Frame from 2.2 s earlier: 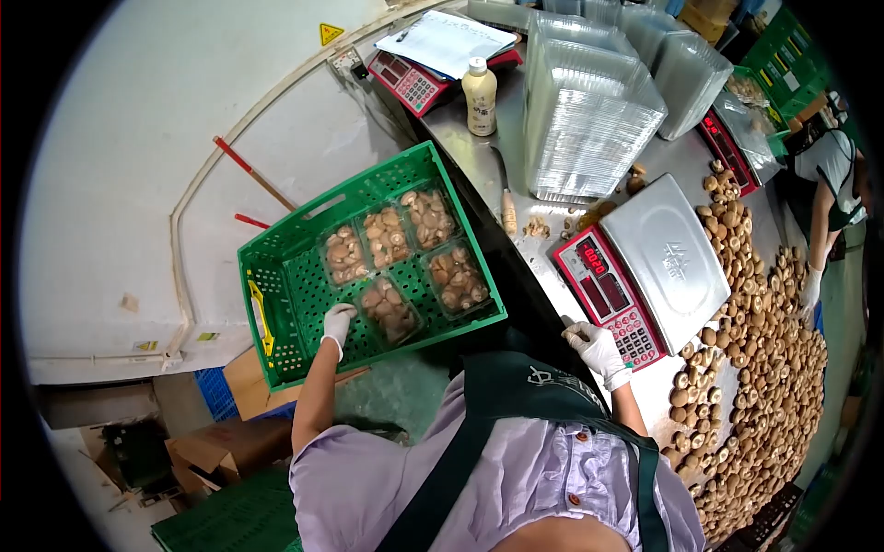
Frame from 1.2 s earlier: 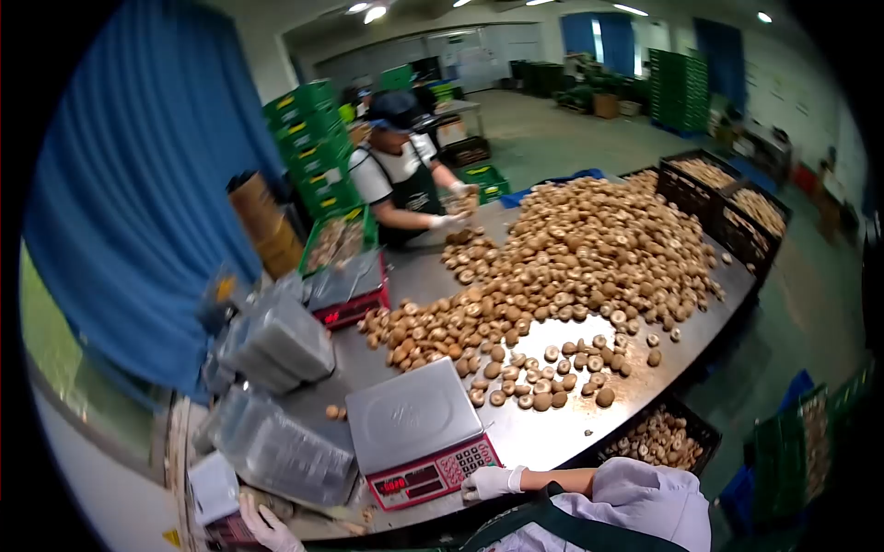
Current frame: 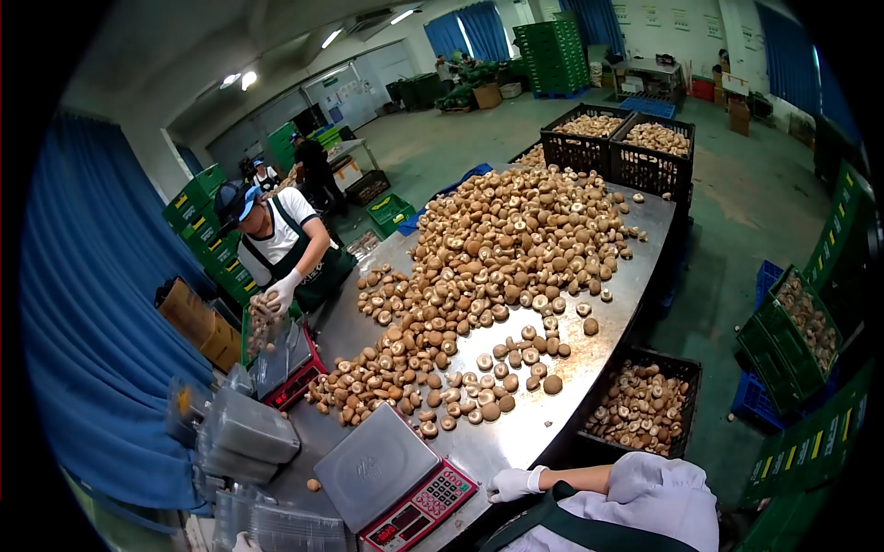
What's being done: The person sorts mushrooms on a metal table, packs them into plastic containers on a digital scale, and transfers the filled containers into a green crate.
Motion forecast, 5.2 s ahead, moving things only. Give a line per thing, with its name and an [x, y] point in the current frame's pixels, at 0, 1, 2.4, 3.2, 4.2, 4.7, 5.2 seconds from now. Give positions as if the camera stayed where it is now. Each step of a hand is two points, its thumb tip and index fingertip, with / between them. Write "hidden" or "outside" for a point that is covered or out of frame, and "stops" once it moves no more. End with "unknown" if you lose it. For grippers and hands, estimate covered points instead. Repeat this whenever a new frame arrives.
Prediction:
clear plastic mushroom container: hidden [341, 462] [373, 467] stops
handful of brown mushrooms: hidden hidden hidden [529, 342] [535, 365] [553, 347] [549, 354]
left hand: [253, 542]/[246, 537] [343, 485]/[344, 478] [536, 333]/[534, 326] [501, 331]/[521, 329] [522, 354]/[534, 350] [544, 330]/[561, 334] [529, 335]/[547, 344]
right hand: [491, 501]/[492, 497] [492, 485]/[494, 482] [579, 311]/[572, 313] [517, 307]/[515, 310] [587, 266]/[589, 258] [592, 271]/[596, 265] [558, 310]/[554, 311]

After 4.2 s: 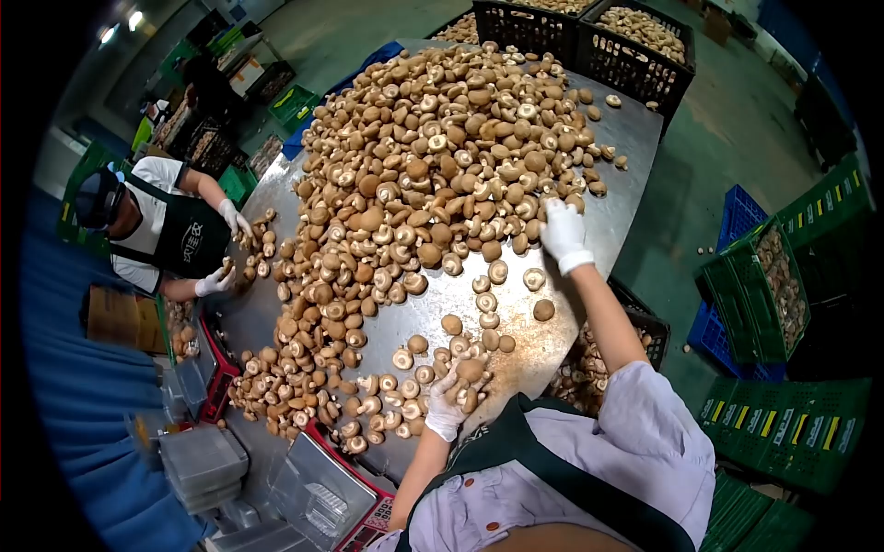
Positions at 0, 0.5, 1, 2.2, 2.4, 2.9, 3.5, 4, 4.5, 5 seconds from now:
handful of brown mushrooms: [468, 382] [491, 374] [485, 366] [468, 381] [467, 379] [463, 378] [341, 448] [299, 510] [309, 506] [314, 508]
left hand: [449, 373]/[466, 354] [478, 352]/[503, 345] [457, 343]/[483, 341] [444, 364]/[474, 350] [441, 360]/[470, 350] [445, 358]/[473, 353] [308, 446]/[324, 432] [312, 514]/[286, 505] [310, 510]/[310, 513] [383, 399]/[373, 393]
right hand: [543, 220]/[547, 208] [550, 220]/[555, 208] [499, 323]/[492, 317] [487, 319]/[483, 302] [513, 217]/[529, 196] [468, 366]/[447, 336] [477, 336]/[467, 314] [460, 348]/[449, 336] [424, 372]/[415, 361] [401, 389]/[391, 372]

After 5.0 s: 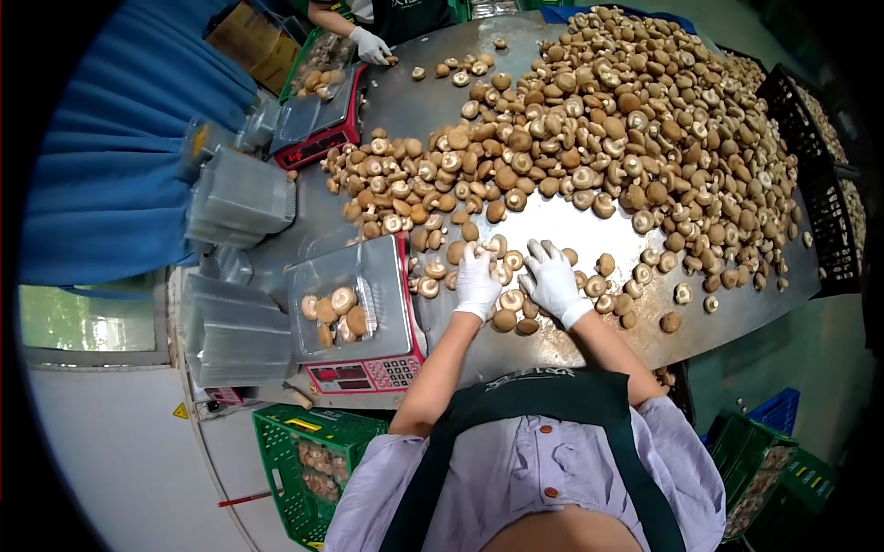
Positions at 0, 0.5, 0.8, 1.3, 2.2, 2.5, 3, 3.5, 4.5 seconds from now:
handful of brown mushrooms: [483, 254] [471, 258] [488, 247] [488, 263] [503, 306] [489, 300] [467, 318] [488, 306] [302, 310]
left hand: [497, 270]/[493, 258] [460, 254]/[469, 241] [516, 239]/[490, 204] [486, 242]/[499, 235] [468, 286]/[506, 282] [453, 290]/[488, 269] [428, 309]/[461, 291] [441, 294]/[484, 275] [275, 331]/[272, 297]
right hand: [524, 276]/[527, 255] [559, 282]/[557, 269] [547, 251]/[546, 243] [515, 208]/[527, 202] [519, 227]/[514, 217] [512, 296]/[506, 272] [456, 251]/[449, 240] [503, 247]/[491, 252] [550, 288]/[538, 267]

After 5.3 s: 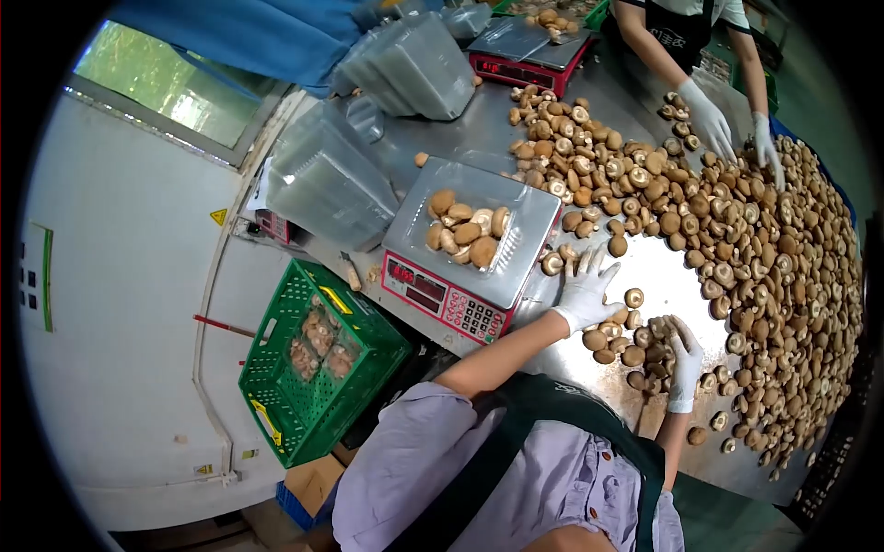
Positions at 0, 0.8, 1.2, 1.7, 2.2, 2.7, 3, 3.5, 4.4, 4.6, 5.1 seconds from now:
handful of brown mushrooms: hidden [598, 305] [597, 305] [598, 305] [598, 304] [600, 304] [599, 304] [603, 309] [614, 307] [558, 262] [449, 222]
small bunch of brown mushrooms: hidden hidden hidden hidden hidden hidden hidden [692, 268] [675, 242] [679, 264] [661, 303]
left hand: [622, 302]/[616, 265] [621, 340]/[627, 316] [622, 336]/[626, 318] [620, 334]/[625, 318] [622, 333]/[625, 317] [620, 331]/[622, 321] [620, 330]/[622, 323] [625, 328]/[626, 319] [610, 286]/[623, 289] [553, 255]/[550, 230] [447, 227]/[428, 198]
right hand: [671, 332]/[669, 316] [680, 277]/[693, 268] [686, 308]/[690, 298] [687, 293]/[691, 295] [719, 231]/[731, 227] [679, 327]/[687, 300] [692, 249]/[705, 238] [683, 270]/[683, 262] [669, 244]/[680, 227] [679, 263]/[686, 251] [683, 312]/[675, 283]

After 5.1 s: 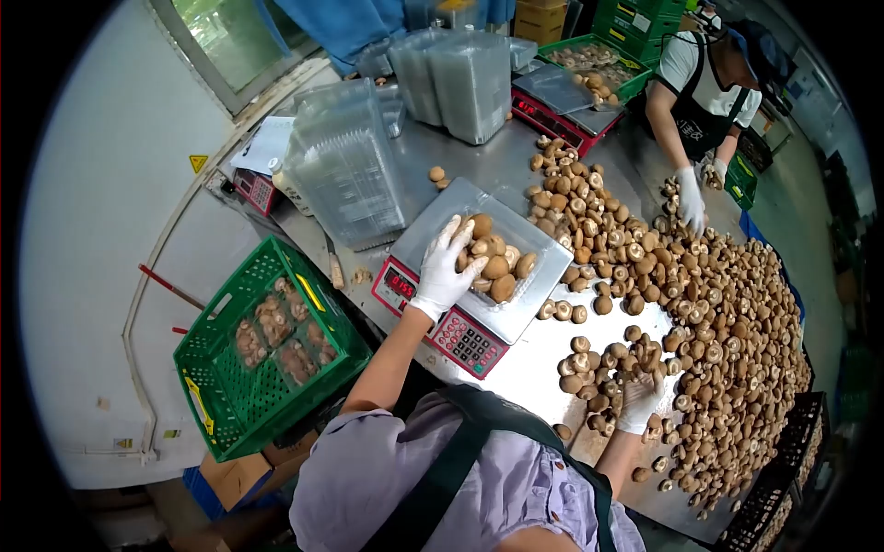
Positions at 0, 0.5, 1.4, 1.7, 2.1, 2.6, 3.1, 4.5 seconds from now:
clear plastic mushroom container: [492, 259] [492, 259] [489, 257] [493, 259] [489, 261] [493, 265] [448, 330] hidden
handful of brown mushrooms: [495, 275] [495, 275] [495, 275] [495, 275] [495, 275] [495, 275] [435, 333] hidden
handful of brown mushrooms: [486, 248] [486, 248] [486, 248] [486, 248] [486, 248] [486, 248] [443, 316] hidden
handful of brown mushrooms: [468, 248] [460, 248] [460, 248] [460, 248] [460, 248] [460, 248] [413, 316] hidden
small bunch of brown mushrooms: [641, 362] [566, 332] hidden hidden hidden hidden hidden hidden
left hand: [483, 258]/[471, 224] [401, 218]/[407, 212] [463, 182]/[470, 182] [491, 173]/[499, 176] [438, 232]/[445, 220] [433, 262]/[434, 257] [403, 295]/[395, 278] [261, 255]/[259, 243]
right hand: [659, 371]/[655, 348] [571, 319]/[565, 312] [610, 296]/[630, 290] [603, 298]/[632, 289] [529, 294]/[541, 284] [512, 312]/[518, 309] [507, 321]/[497, 313] [412, 354]/[416, 353]

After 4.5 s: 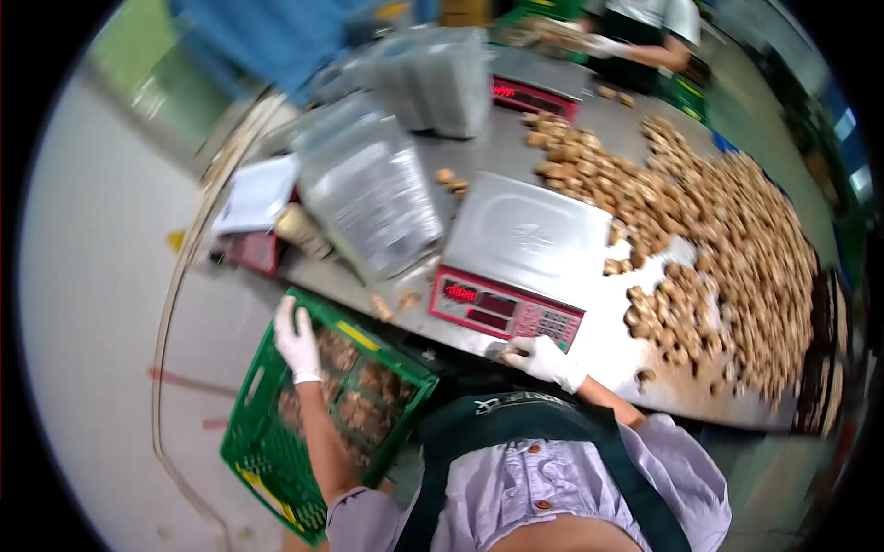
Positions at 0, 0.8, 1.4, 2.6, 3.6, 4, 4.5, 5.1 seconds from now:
clear plastic mushroom container: hidden [371, 198] [528, 226] [559, 244] stops
handful of brown mushrooms: hidden hidden hidden [673, 281] [675, 288] [675, 294] [665, 329] [659, 330]
left hand: [299, 312]/[291, 300] [323, 161]/[318, 168] [499, 263]/[508, 258] [676, 294]/[676, 265] [681, 314]/[677, 297] [678, 299]/[681, 284] [669, 308]/[675, 318] [665, 306]/[669, 318]
right hand: [506, 355]/[505, 354] [571, 363]/[569, 363] [628, 357]/[623, 354] [712, 299]/[714, 289] [698, 316]/[710, 301] [708, 309]/[706, 300] [725, 280]/[734, 271] [720, 305]/[725, 297]

